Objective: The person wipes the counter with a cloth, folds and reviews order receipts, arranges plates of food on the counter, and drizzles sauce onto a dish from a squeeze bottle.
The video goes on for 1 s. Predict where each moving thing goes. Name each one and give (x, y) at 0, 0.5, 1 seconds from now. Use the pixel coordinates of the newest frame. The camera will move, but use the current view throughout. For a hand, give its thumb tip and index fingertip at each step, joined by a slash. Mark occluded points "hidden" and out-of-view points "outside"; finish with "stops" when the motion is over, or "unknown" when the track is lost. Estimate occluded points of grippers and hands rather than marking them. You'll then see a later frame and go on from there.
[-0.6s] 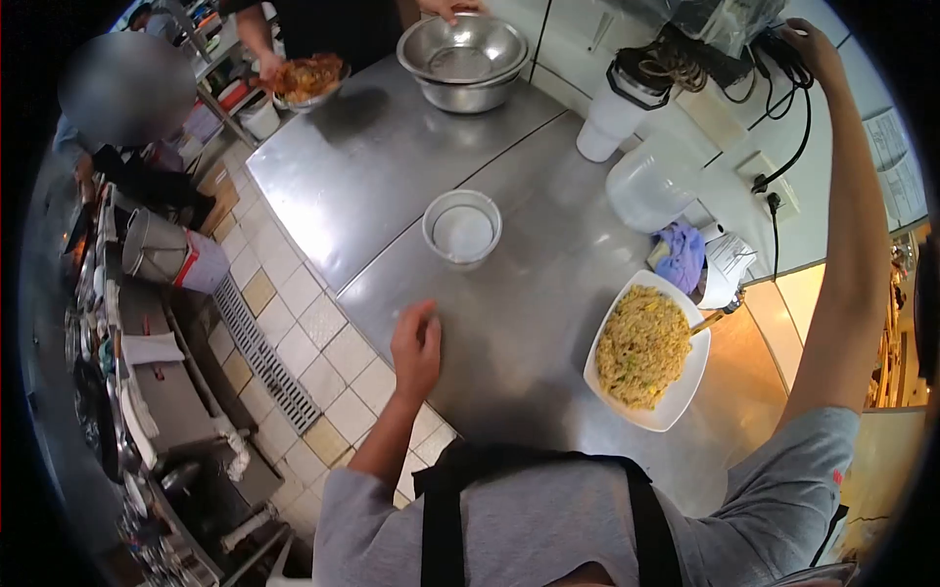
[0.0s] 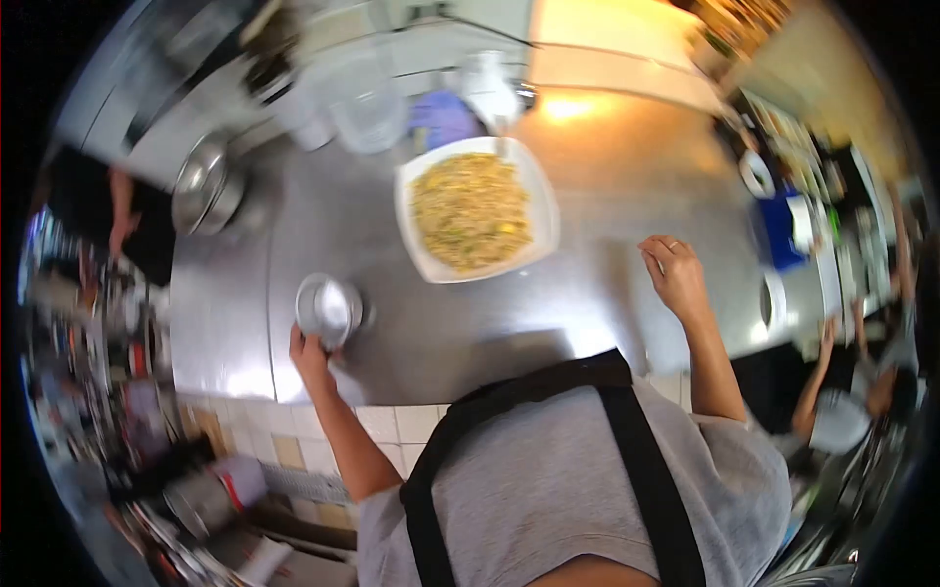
small round metal bowl: (329, 310) (541, 350) (669, 423)
left hand: (316, 331)/(311, 313) (510, 357)/(516, 325) (658, 403)/(675, 387)
right hand: (649, 252)/(647, 247) (706, 326)/(716, 315) (688, 452)/(687, 432)

